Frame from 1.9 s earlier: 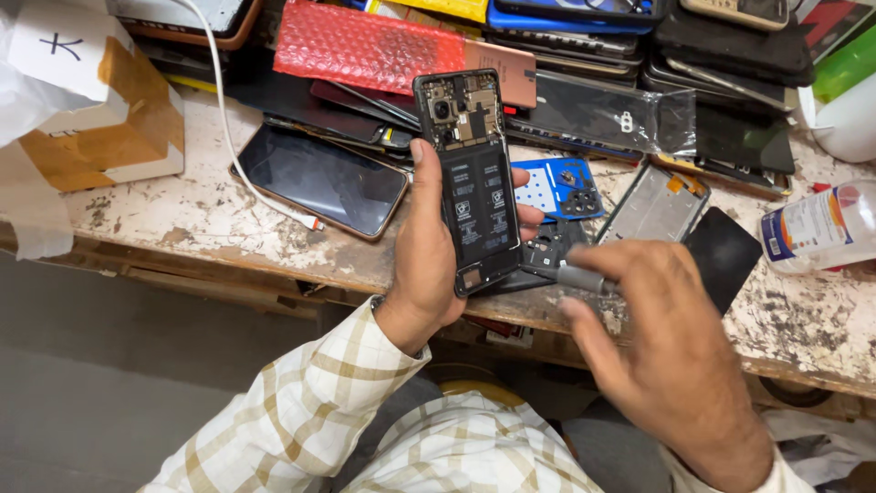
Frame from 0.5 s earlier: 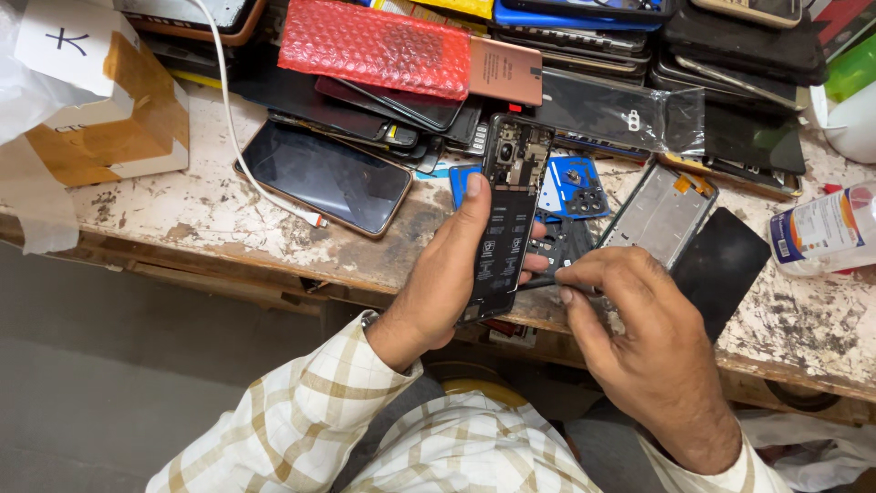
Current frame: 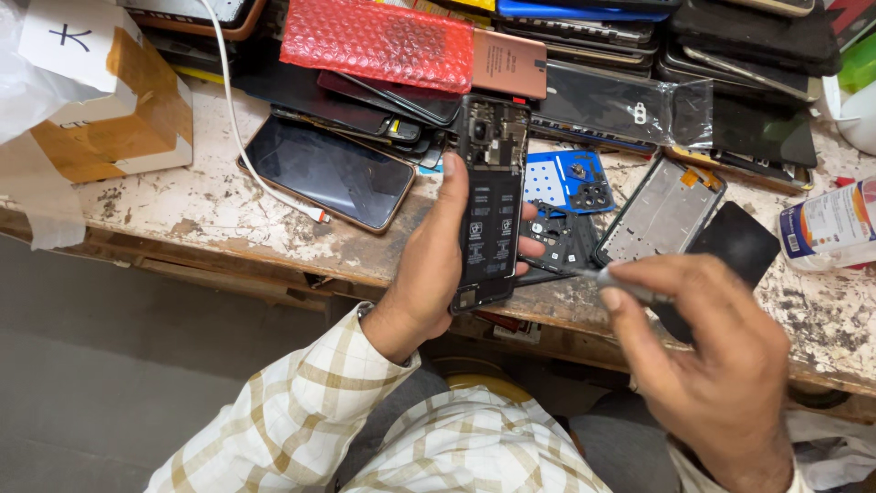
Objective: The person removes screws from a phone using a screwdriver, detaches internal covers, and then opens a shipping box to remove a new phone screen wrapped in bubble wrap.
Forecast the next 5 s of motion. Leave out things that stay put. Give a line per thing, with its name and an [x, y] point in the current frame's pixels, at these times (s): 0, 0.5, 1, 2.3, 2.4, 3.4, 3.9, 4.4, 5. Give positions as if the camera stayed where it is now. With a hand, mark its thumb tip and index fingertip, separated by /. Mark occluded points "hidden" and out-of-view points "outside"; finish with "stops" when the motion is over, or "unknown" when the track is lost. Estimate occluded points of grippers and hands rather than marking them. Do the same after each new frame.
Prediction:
opened black phone with exposed battery: [491, 203] [476, 186] [475, 181] [474, 172] [475, 172] [488, 201] [483, 191] [487, 186] [479, 180]
grey precision screwdriver: [619, 283] [567, 301] [565, 291] [557, 282] [559, 279] [582, 282] [540, 292] [537, 290] [547, 276]
left hand: [443, 159]/[521, 190] [407, 147]/[520, 164] [408, 146]/[515, 162] [412, 137]/[516, 157] [411, 136]/[514, 153] [438, 159]/[515, 188] [423, 148]/[523, 181] [429, 145]/[524, 176] [422, 141]/[516, 168]
right hand: [614, 294]/[626, 273] [565, 317]/[575, 296] [547, 330]/[586, 269] [563, 299]/[565, 275] [572, 313]/[563, 287] [588, 299]/[594, 278] [547, 311]/[553, 288] [544, 298]/[538, 263] [535, 303]/[561, 236]

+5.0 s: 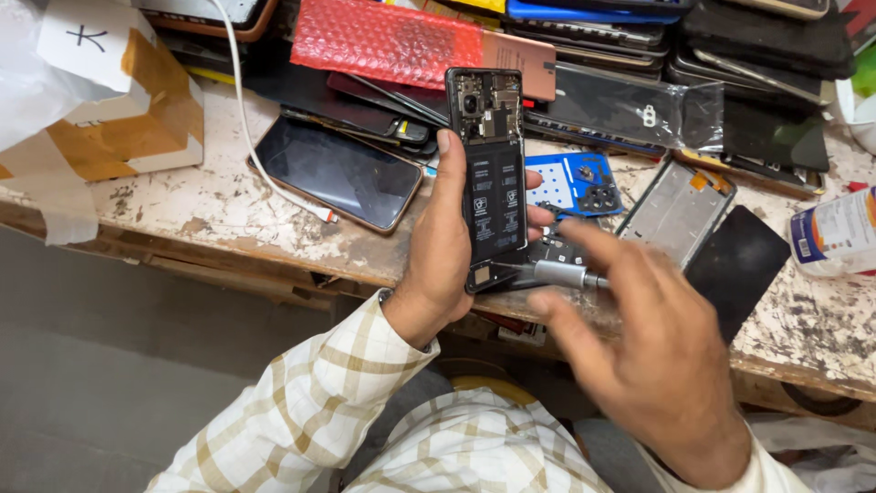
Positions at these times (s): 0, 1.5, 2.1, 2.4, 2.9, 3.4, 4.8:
opened black phone with exposed battery: [491, 179] [489, 180] [521, 213] [501, 204] [485, 185] [486, 183] [491, 174]
grey precision screwdriver: [558, 274] [560, 277] [574, 279] [595, 286] [548, 299] [550, 292] [561, 284]
left hand: [437, 140]/[529, 167] [437, 136]/[519, 162] [487, 177]/[542, 208] [457, 159]/[531, 196] [422, 144]/[517, 160] [426, 145]/[519, 161] [434, 135]/[528, 159]
right hand: [547, 301]/[573, 235] [573, 298]/[575, 278] [580, 298]/[578, 273] [604, 300]/[614, 279] [553, 317]/[560, 294] [538, 315]/[558, 261] [558, 314]/[578, 268]

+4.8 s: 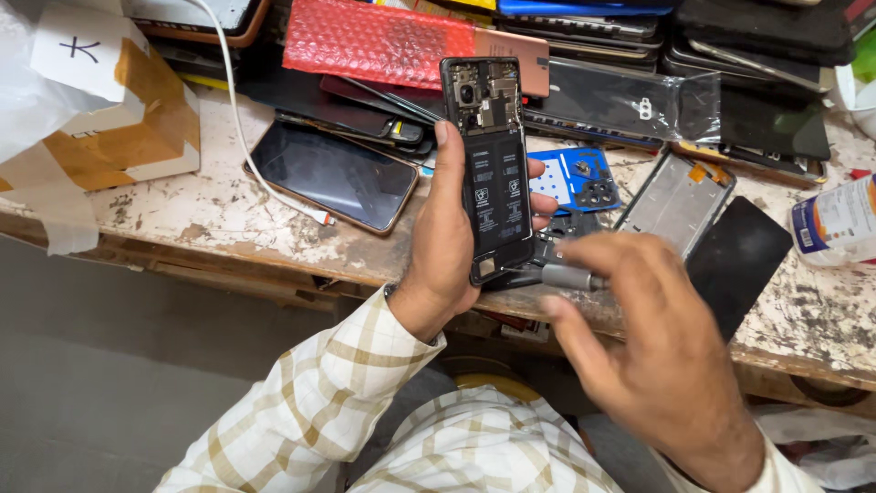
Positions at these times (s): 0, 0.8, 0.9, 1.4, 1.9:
opened black phone with exposed battery: [491, 170] [494, 210] [506, 214] [495, 208] [500, 182]
grey precision screwdriver: [564, 277] [575, 266] [560, 267] [606, 264] [562, 285]
left hand: [434, 132]/[528, 154] [446, 167]/[521, 190] [464, 174]/[534, 201] [445, 165]/[524, 191] [439, 138]/[538, 160]
right hand: [561, 306]/[580, 260] [581, 285]/[576, 260] [571, 287]/[567, 260] [616, 281]/[620, 258] [574, 305]/[577, 282]

